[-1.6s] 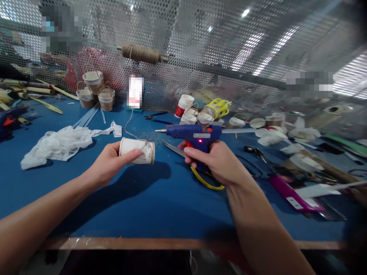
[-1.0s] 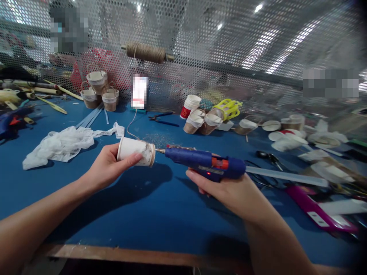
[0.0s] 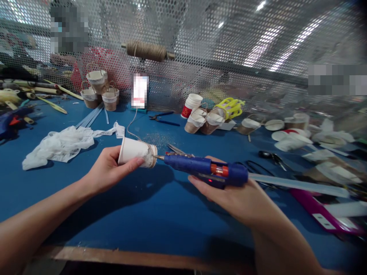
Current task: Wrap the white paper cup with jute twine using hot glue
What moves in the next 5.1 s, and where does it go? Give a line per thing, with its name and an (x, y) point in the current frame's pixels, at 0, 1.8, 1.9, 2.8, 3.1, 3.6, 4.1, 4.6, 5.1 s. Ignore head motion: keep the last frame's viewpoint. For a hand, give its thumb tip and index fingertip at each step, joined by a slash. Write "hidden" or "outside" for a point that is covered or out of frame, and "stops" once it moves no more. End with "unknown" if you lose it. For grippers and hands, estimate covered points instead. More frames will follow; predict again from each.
white paper cup: (138, 153) (139, 154) (139, 154) (138, 154) (139, 156) (139, 156) (142, 160) (140, 157) (140, 152)
blue hot glue gun: (208, 169) (211, 172) (210, 172) (211, 172) (208, 173) (212, 169) (212, 167) (213, 170) (200, 131)
left hand: (143, 160)/(144, 155) (144, 161)/(146, 155) (144, 161)/(146, 155) (145, 157)/(145, 154) (144, 159)/(145, 156) (144, 165)/(146, 161) (144, 173)/(147, 172) (143, 168)/(147, 167) (140, 155)/(144, 162)
right hand: (191, 171)/(199, 180) (195, 173)/(200, 181) (195, 173)/(200, 181) (193, 175)/(199, 182) (193, 179)/(198, 180) (196, 174)/(206, 181) (195, 174)/(203, 180) (195, 178)/(201, 179) (194, 134)/(198, 142)

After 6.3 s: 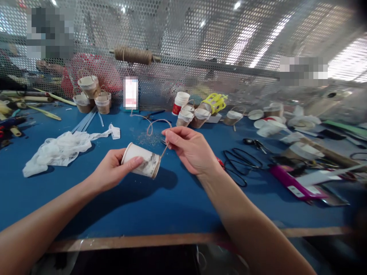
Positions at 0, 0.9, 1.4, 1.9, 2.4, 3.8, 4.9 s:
white paper cup: (142, 161) (142, 162) (141, 161) (136, 150) stops
jute twine strand: (161, 121) (156, 128) (151, 131) (140, 130) (129, 131) stops
left hand: (143, 159)/(148, 160) (144, 165)/(148, 166) (141, 166)/(145, 169) (137, 149)/(141, 147) (136, 146)/(141, 143) (138, 146)/(142, 147) (138, 145)/(143, 147)
right hand: (165, 133)/(166, 134) (156, 140)/(158, 140) (153, 143)/(155, 145) (160, 137)/(159, 142) (151, 156)/(152, 157) stops

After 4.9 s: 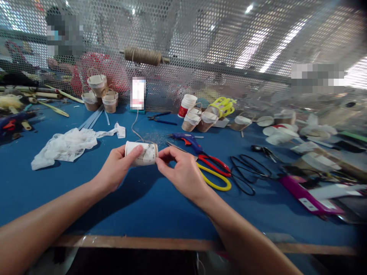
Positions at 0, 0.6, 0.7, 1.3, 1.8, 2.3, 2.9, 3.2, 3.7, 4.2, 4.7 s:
white paper cup: (142, 153) (140, 152) (141, 153) (149, 155) (148, 164) (146, 166) (141, 164) (140, 161) (138, 158) (136, 154) (136, 154)
blue hot glue gun: (187, 140) (187, 140) (187, 140) (187, 140) (187, 140) (187, 140) (187, 137) (186, 137) (193, 146) (190, 161) (188, 163)
jute twine strand: (135, 132) (136, 130) (137, 131) (141, 134) (143, 136) (140, 136) (139, 135) (137, 133) (136, 132) (132, 132) (131, 132)
left hand: (144, 145)/(149, 148) (144, 146)/(146, 148) (145, 148)/(147, 148) (151, 164)/(154, 159) (153, 161)/(154, 157) (153, 164)/(151, 162) (149, 156)/(147, 157) (148, 153)/(146, 155) (144, 148)/(142, 152) (142, 145)/(138, 151) (141, 145)/(138, 151)
right hand: (158, 160)/(158, 160) (163, 153)/(161, 155) (163, 151)/(160, 155) (169, 145)/(165, 147) (166, 149)/(151, 153) (159, 156)/(148, 156) (187, 139)/(188, 139) (188, 141)/(190, 139) (183, 160)/(183, 162) (184, 170)/(184, 172) (182, 170)/(182, 174)

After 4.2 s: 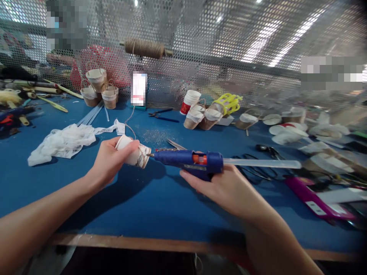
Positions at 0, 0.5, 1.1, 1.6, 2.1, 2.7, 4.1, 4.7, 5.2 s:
blue hot glue gun: (190, 160) (189, 163) (189, 162) (192, 160) (195, 161) (193, 164) (198, 155) (204, 129) (190, 137)
right hand: (185, 169)/(184, 172) (182, 170)/(182, 173) (183, 169)/(182, 170) (185, 172)/(184, 171) (189, 169)/(187, 176) (186, 171)/(186, 173) (188, 167)/(205, 184) (198, 135)/(203, 144) (191, 134)/(196, 144)

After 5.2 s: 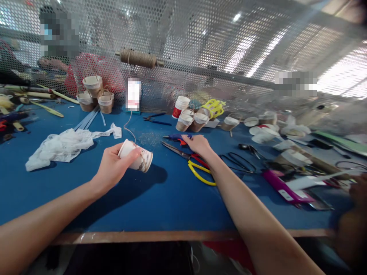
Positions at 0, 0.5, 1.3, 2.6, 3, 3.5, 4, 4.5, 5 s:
white paper cup: (136, 156) (146, 168) (147, 164) (146, 162) (146, 162) (139, 155) (138, 153) (145, 152) (140, 156)
jute twine strand: (130, 132) (139, 134) (162, 131) (152, 138) (151, 139) (140, 137) (139, 136) (141, 135) (142, 137)
left hand: (141, 149)/(140, 151) (153, 168)/(150, 173) (153, 163)/(151, 159) (150, 165)/(149, 156) (149, 164)/(148, 156) (142, 145)/(143, 147) (142, 149)/(142, 145) (150, 165)/(150, 152) (145, 149)/(149, 150)
right hand: (183, 136)/(188, 144) (143, 149)/(138, 162) (167, 145)/(166, 142) (159, 151)/(159, 147) (157, 152)/(156, 148) (163, 142)/(161, 147) (155, 155)/(155, 156) (160, 149)/(160, 153) (156, 156)/(157, 159)

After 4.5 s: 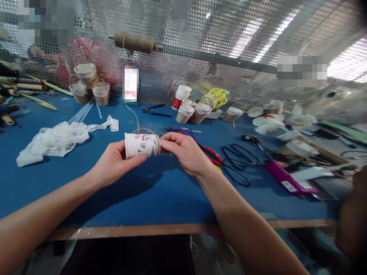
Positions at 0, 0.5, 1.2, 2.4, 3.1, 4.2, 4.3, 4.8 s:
white paper cup: (142, 145) (137, 149) (138, 149) (143, 155) (141, 157) (139, 154) (138, 154) (137, 149)
left hand: (148, 158)/(148, 144) (142, 142)/(147, 142) (144, 147)/(149, 143) (149, 161)/(148, 167) (148, 155)/(147, 163) (145, 153)/(147, 157) stops
right hand: (159, 141)/(159, 145) (154, 149)/(155, 152) (156, 151)/(155, 155) (161, 140)/(150, 142) (155, 151)/(138, 151) (187, 138)/(190, 139) (187, 136)/(188, 134) (179, 145)/(176, 147)

